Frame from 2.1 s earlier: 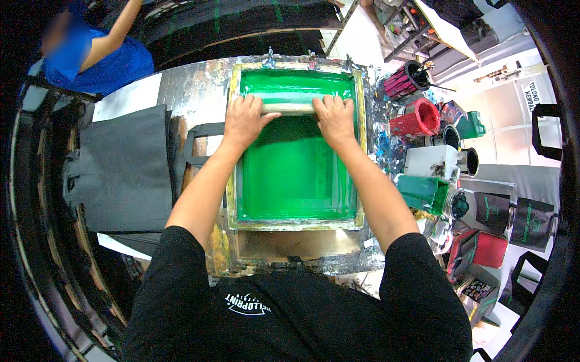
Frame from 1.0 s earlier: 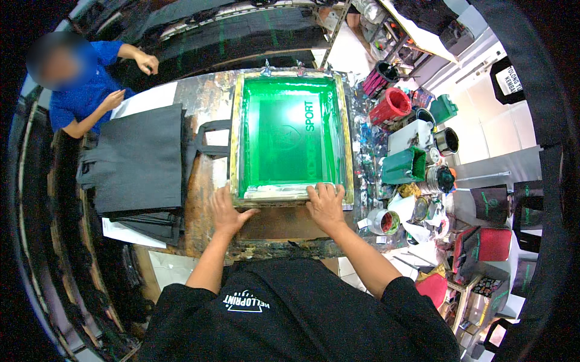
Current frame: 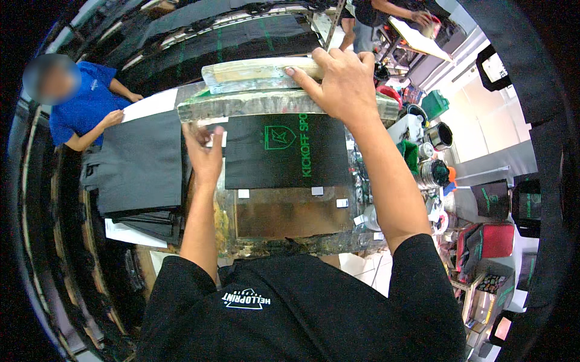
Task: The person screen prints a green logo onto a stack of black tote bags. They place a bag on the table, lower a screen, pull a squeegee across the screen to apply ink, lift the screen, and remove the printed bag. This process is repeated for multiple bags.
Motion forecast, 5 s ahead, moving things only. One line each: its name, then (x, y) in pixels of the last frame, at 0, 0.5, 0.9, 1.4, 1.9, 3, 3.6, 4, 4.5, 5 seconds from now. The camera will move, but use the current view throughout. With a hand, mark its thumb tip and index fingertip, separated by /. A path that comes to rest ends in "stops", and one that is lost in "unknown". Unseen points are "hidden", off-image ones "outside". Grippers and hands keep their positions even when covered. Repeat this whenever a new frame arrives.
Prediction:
wooden squeegee: (276, 74) (278, 49) (277, 49) (276, 48) (274, 56) (278, 61) (276, 60) (275, 60) (281, 159) (282, 173)
green printing screen with wooden frame: (286, 104) (287, 81) (286, 79) (279, 78) (284, 83) (289, 90) (287, 90) (288, 88) (284, 135) (283, 135)
black tote bag: (286, 150) (286, 141) (261, 133) (163, 147) (131, 83) (131, 83) hidden hidden hidden hidden
black tote bag: (140, 163) (140, 163) (140, 163) (140, 163) (140, 165) (284, 143) (286, 145) (284, 141) (210, 143) (210, 143)
left hand: (222, 133)/(194, 121) (245, 184)/(229, 176) (200, 134)/(198, 125) (110, 171)/(104, 168) (167, 199)/(155, 188) (296, 210)/(284, 175) (305, 217)/(292, 182) (292, 209)/(285, 173) (217, 189)/(243, 189) (223, 193)/(249, 195)
right hand: (291, 74)/(320, 65) (296, 46)/(327, 46) (297, 47)/(326, 47) (297, 47)/(324, 46) (300, 56)/(329, 53) (295, 58)/(325, 57) (294, 59)/(325, 56) (293, 58)/(323, 56) (312, 168)/(312, 146) (311, 184)/(308, 163)

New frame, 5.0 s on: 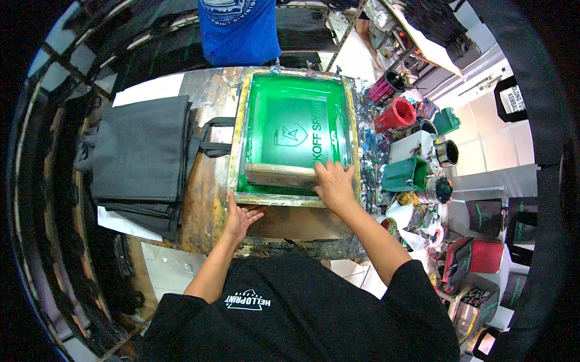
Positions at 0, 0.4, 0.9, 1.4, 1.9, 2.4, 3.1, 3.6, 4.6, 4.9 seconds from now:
wooden squeegee: (288, 175) (289, 125) (292, 88) (289, 92) (290, 103) (288, 155) (288, 191) (291, 194) (305, 31) (302, 21)
green printing screen with wooden frame: (294, 136) (296, 135) (296, 138) (296, 137) (296, 137) (296, 137) (296, 137) (295, 138) (313, 64) (308, 56)
black tote bag: (216, 137) (216, 137) (216, 137) (216, 137) (216, 137) (216, 137) (216, 137) (216, 137) (294, 137) (293, 137)
left hand: (226, 191)/(251, 193) (223, 193)/(243, 199) (226, 196)/(253, 206) (278, 98)/(263, 83) (282, 107)/(264, 101) (279, 160)/(262, 152) (269, 206)/(255, 181) (244, 211)/(230, 187) (247, 180)/(228, 174) (239, 163)/(230, 156)
right hand: (317, 188)/(316, 167) (313, 137)/(311, 116) (311, 99)/(309, 79) (313, 96)/(309, 86) (316, 112)/(311, 100) (316, 158)/(311, 151) (315, 197)/(311, 188) (304, 209)/(314, 191) (326, 31)/(354, 36) (324, 20)/(351, 23)

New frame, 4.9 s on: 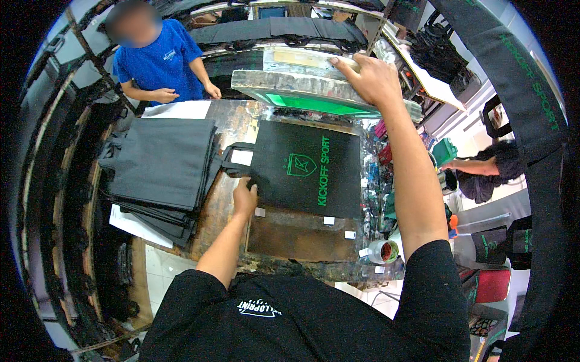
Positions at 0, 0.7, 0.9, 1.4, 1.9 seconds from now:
black tote bag: (305, 168) (222, 147) (220, 142) stops
black tote bag: (163, 163) (163, 163) (163, 163) (165, 154) (241, 165)
left hand: (255, 186)/(247, 179) (157, 147)/(149, 146) (177, 175)/(159, 165) (183, 193)/(176, 186) (285, 212)/(274, 187)
right hand: (333, 63)/(356, 65) (340, 60)/(364, 68) (346, 63)/(366, 70) (339, 64)/(362, 73) (333, 68)/(355, 74)

